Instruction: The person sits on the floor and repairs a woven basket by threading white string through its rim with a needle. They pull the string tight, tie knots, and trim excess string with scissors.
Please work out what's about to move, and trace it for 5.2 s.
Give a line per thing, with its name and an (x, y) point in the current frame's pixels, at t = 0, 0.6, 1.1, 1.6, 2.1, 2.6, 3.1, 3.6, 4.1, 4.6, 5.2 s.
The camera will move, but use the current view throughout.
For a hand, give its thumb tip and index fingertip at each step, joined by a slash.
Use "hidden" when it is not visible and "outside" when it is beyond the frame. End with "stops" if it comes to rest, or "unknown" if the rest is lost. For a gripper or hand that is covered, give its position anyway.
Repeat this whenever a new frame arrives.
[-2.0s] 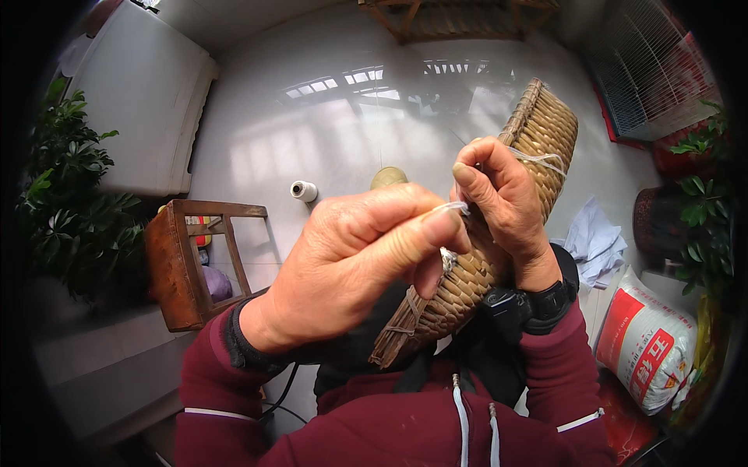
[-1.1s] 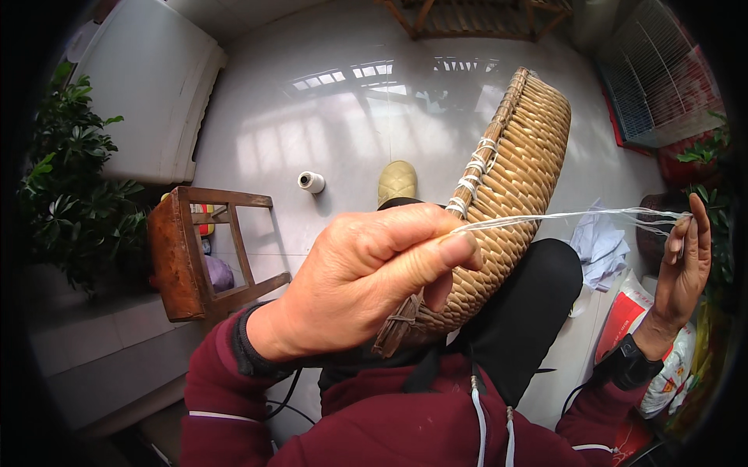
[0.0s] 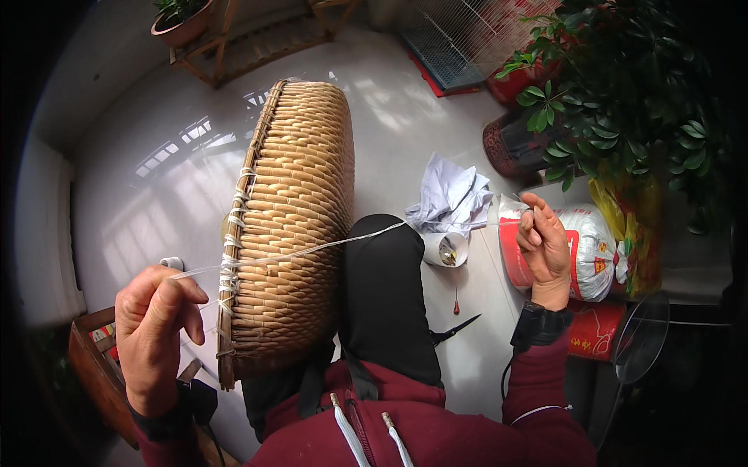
woven wicker basket: (290, 222) (290, 222) (284, 226) (286, 236) (284, 235) (280, 225) (275, 226) (277, 232) (278, 227) (267, 219) (252, 224)
white string threaded on a needle: (351, 239) (289, 256) (271, 254) (262, 256) (257, 258) (252, 258) (249, 250) (249, 257) (255, 257) (256, 247) (252, 248)
left hand: (167, 277)/(194, 299) (186, 280)/(217, 291) (176, 283)/(208, 293) (152, 290)/(188, 311) (155, 290)/(193, 310) (172, 275)/(202, 296) (158, 254)/(194, 286) (151, 278)/(187, 300) (166, 263)/(203, 310) (194, 268)/(221, 294) (200, 272)/(225, 294)
right hand: (539, 211)/(522, 194) (387, 299)/(390, 217) (308, 315)/(289, 301) (292, 320)/(274, 305) (286, 308)/(281, 297) (298, 306)/(280, 286) (297, 318)/(283, 300) (286, 326)/(284, 319) (278, 335)/(263, 323) (270, 331)/(245, 312) (266, 340)/(250, 330)

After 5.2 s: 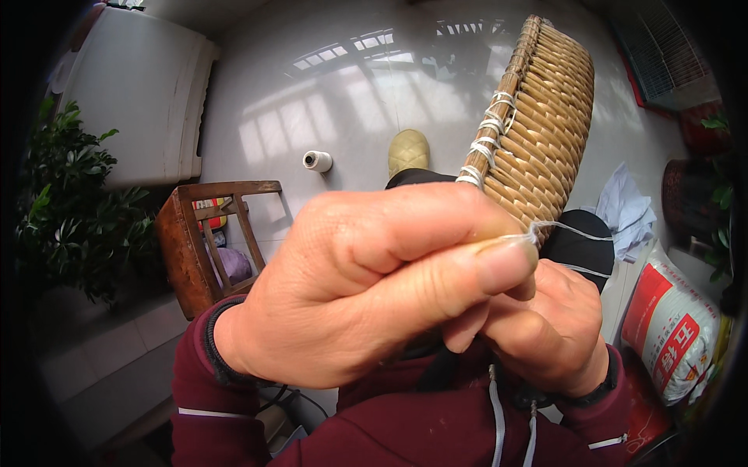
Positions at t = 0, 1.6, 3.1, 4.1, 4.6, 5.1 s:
woven wicker basket: (526, 177) (524, 181) (546, 172) (529, 204) (518, 199) (533, 208)
white string threaded on a needle: (549, 224) (512, 221) (568, 233) (513, 237) (508, 217) (490, 195)
left hand: (517, 254)/(503, 284) (480, 204)/(452, 301) (557, 281)/(535, 294) (418, 219)/(444, 154) (432, 282)/(447, 269) (311, 228)/(320, 224)
right hand: (468, 328)/(465, 316) (445, 327)/(438, 311) (576, 251)/(593, 218) (479, 251)/(465, 256) (476, 244)/(463, 250) (480, 249)/(463, 251)

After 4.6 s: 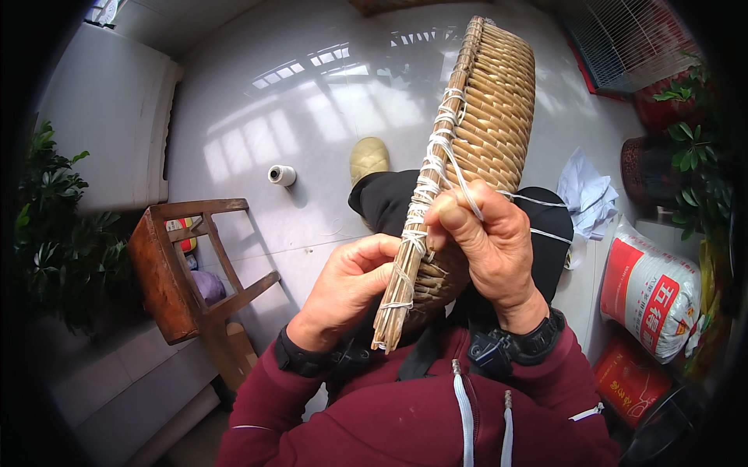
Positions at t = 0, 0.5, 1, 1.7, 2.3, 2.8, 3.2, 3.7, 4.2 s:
woven wicker basket: (471, 173) (483, 175) (493, 170) (502, 178) (494, 170) (499, 171) (489, 185) (482, 183) (475, 184)
white string threaded on a needle: (465, 193) (448, 179) (419, 163) (401, 171) (414, 165) (419, 168) (345, 257) (431, 265) (424, 258)
left hand: (404, 263)/(417, 251) (285, 231)/(293, 227) (230, 169)/(223, 149) (268, 225)/(286, 238) (388, 283)/(402, 264) (289, 221)/(309, 227) (215, 221)/(229, 216) (413, 282)/(426, 240) (357, 284)/(352, 298)
right hand: (439, 213)/(428, 223) (442, 216)/(428, 223) (439, 195)/(423, 216) (428, 195)/(415, 216) (426, 196)/(416, 215) (441, 197)/(421, 214) (477, 238)/(461, 249) (465, 282)/(455, 276) (469, 280)/(456, 278)

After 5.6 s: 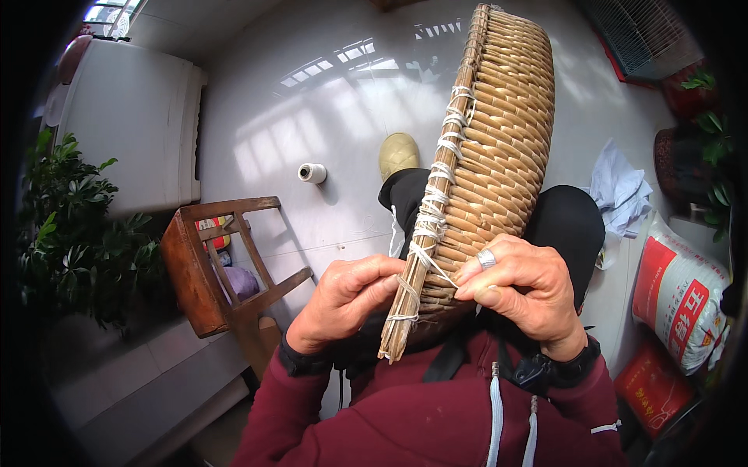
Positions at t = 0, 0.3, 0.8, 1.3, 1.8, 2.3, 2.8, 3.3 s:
woven wicker basket: (485, 181) (478, 183) (477, 181) (490, 184) (504, 182) (506, 176) (507, 173) (503, 190)
white string threaded on a needle: (435, 266) (429, 273) (415, 256) (393, 279) (369, 244) (359, 262) (365, 262) (372, 283)
left hand: (400, 285)/(416, 268) (411, 301)/(420, 272) (412, 317)/(413, 307) (372, 281)/(383, 278) (296, 237)/(299, 218) (373, 306)/(379, 295) (377, 288)/(383, 274) (358, 294)/(368, 281)
right hand: (473, 297)/(465, 291) (459, 305)/(455, 294) (369, 212)/(407, 205) (396, 206)/(441, 206) (411, 205)/(450, 208) (400, 202)/(428, 203) (406, 219)/(420, 198) (408, 210)/(438, 200)

